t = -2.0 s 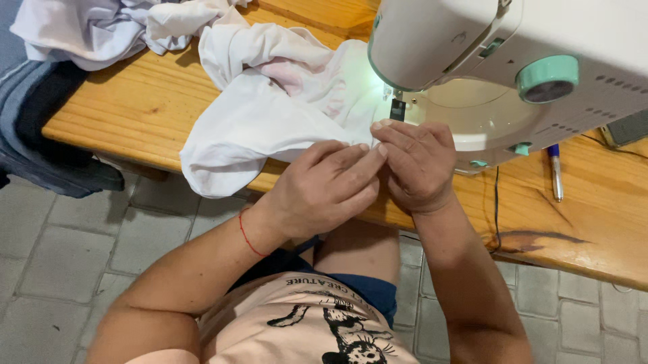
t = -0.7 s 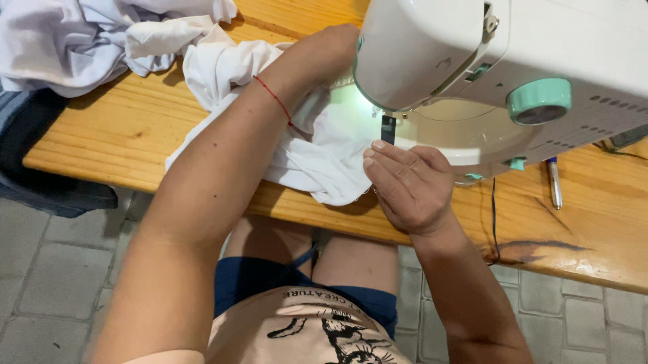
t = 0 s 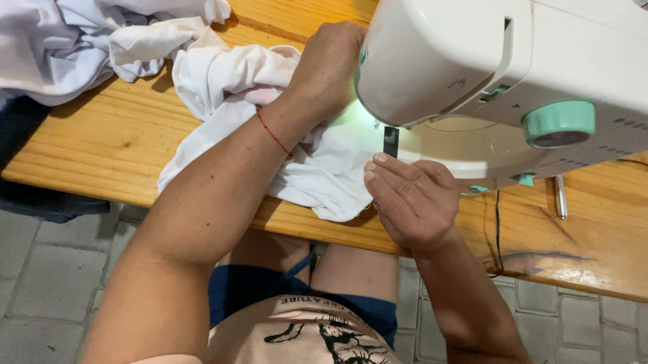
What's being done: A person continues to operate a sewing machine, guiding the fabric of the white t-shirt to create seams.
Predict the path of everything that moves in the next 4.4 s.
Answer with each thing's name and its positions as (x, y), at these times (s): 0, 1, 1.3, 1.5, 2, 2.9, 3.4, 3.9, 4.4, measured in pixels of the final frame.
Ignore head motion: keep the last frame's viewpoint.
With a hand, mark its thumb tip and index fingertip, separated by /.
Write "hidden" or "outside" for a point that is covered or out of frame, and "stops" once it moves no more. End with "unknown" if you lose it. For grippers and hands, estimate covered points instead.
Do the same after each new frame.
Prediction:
white t-shirt: (289, 136) (287, 137) (287, 137) (287, 135) (287, 132) (277, 120) (258, 124) (259, 129) (258, 131)
left hand: (354, 75)/(351, 65) (355, 66)/(356, 59) (367, 63)/(366, 63) (365, 60)/(360, 59) (364, 54)/(358, 57) (236, 73)/(247, 32) (335, 182)/(323, 174) (331, 186)/(347, 180) (339, 180)/(338, 191)
right hand: (371, 190)/(361, 176) (381, 182)/(368, 172) (379, 180)/(366, 169) (380, 181)/(366, 169) (368, 181)/(362, 172) (367, 189)/(362, 178) (360, 195)/(362, 178) (360, 194)/(363, 177) (356, 190)/(361, 173)

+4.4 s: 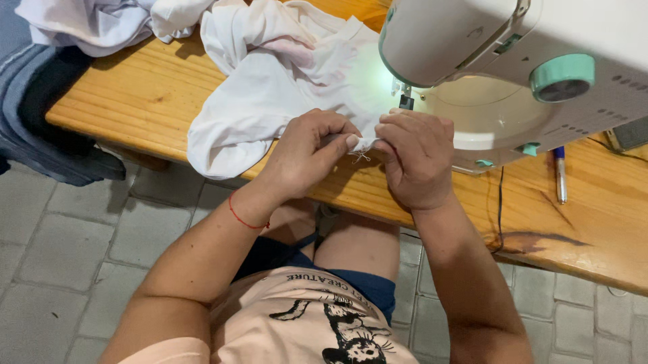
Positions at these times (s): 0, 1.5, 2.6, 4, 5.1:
white t-shirt: (286, 86) (286, 86) (289, 93) (313, 95) (310, 91)
left hand: (355, 139)/(354, 150) (360, 150)/(362, 153) (379, 159)/(380, 153) (373, 51)/(379, 45) (378, 46)/(377, 26)
right hand: (372, 145)/(377, 131) (359, 153)/(384, 136) (387, 126)/(383, 124) (400, 150)/(389, 146) (387, 145)/(379, 137)

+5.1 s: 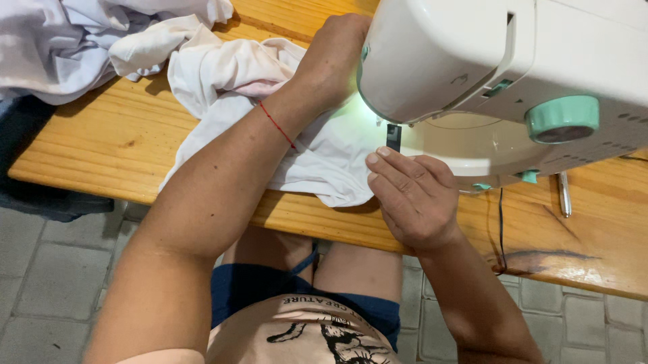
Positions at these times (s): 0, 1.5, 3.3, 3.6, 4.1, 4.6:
white t-shirt: (289, 126) (289, 124) (278, 125) (279, 121) (280, 112) (276, 106)
left hand: (360, 68)/(357, 50) (370, 54)/(361, 53) (333, 82)/(343, 80) (360, 58)/(359, 56) (365, 76)/(357, 72) (360, 75)/(356, 55)
right hand: (373, 185)/(365, 176) (376, 181)/(367, 177) (368, 180)/(362, 187) (373, 187)/(364, 190) (378, 189)/(366, 185) (375, 186)/(365, 184)

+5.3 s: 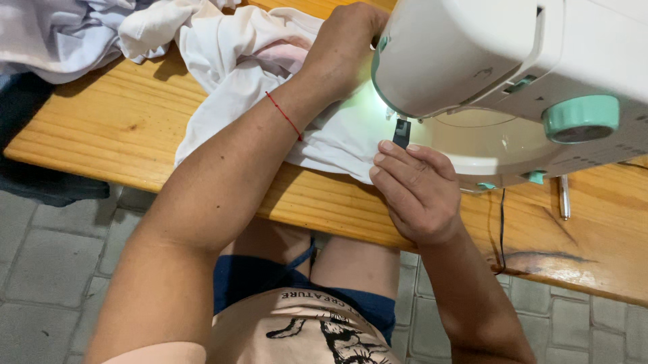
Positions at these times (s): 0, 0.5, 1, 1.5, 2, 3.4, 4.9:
left hand: (374, 63)/(369, 49) (377, 55)/(365, 41) (376, 49)/(369, 50) (377, 45)/(370, 47) (371, 42)/(375, 42) (343, 61)/(296, 25) (369, 127)/(339, 125)
right hand: (387, 179)/(373, 173) (388, 175)/(374, 169) (382, 170)/(370, 166) (385, 168)/(373, 165) (382, 167)/(371, 164) (386, 165)/(383, 161) (387, 172)/(376, 167)

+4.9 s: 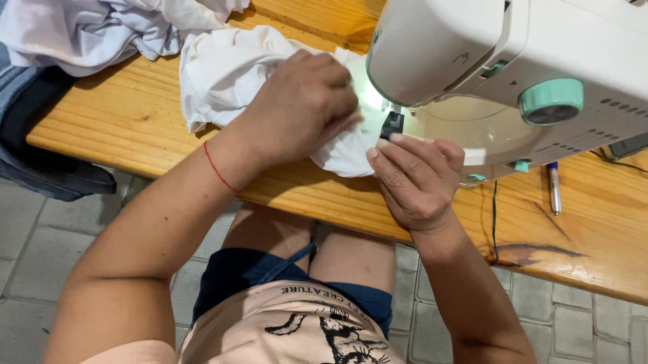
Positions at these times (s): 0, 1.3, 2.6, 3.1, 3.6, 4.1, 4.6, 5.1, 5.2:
left hand: (364, 116)/(336, 115) (364, 54)/(371, 52) (368, 40)/(368, 39) (364, 42)/(371, 39) (367, 42)/(370, 39) (374, 37)/(370, 35) (372, 33)/(368, 34) (333, 77)/(341, 81) (362, 118)/(352, 124)
right hand: (381, 157)/(370, 153) (368, 169)/(372, 158) (382, 154)/(379, 154) (385, 151)/(380, 155) (391, 146)/(380, 151) (388, 148)/(376, 149) (392, 146)/(379, 151) (377, 143)/(368, 141) (377, 142)/(369, 145)

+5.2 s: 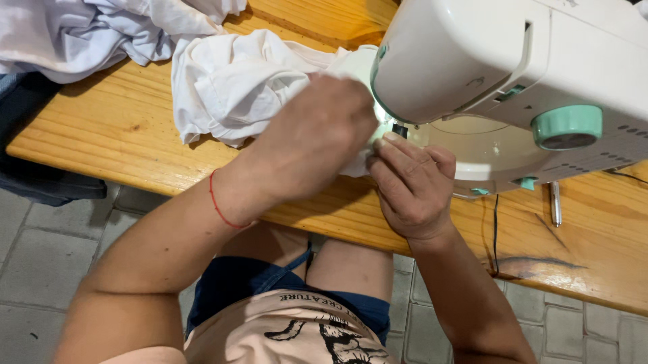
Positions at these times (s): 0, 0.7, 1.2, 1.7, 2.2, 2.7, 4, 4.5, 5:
left hand: (364, 133)/(354, 139) (376, 48)/(381, 48) (364, 69)/(368, 58) (373, 77)/(392, 75) (374, 72)/(369, 59) (375, 70)/(372, 59) (384, 61)/(389, 56) (389, 59)/(395, 55) (387, 58)/(395, 56)
right hand: (380, 159)/(371, 161) (395, 166)/(389, 169) (394, 168)/(391, 164) (389, 163)/(391, 166) (388, 164)/(389, 165) (388, 162)/(388, 165) (381, 156)/(381, 161) stops

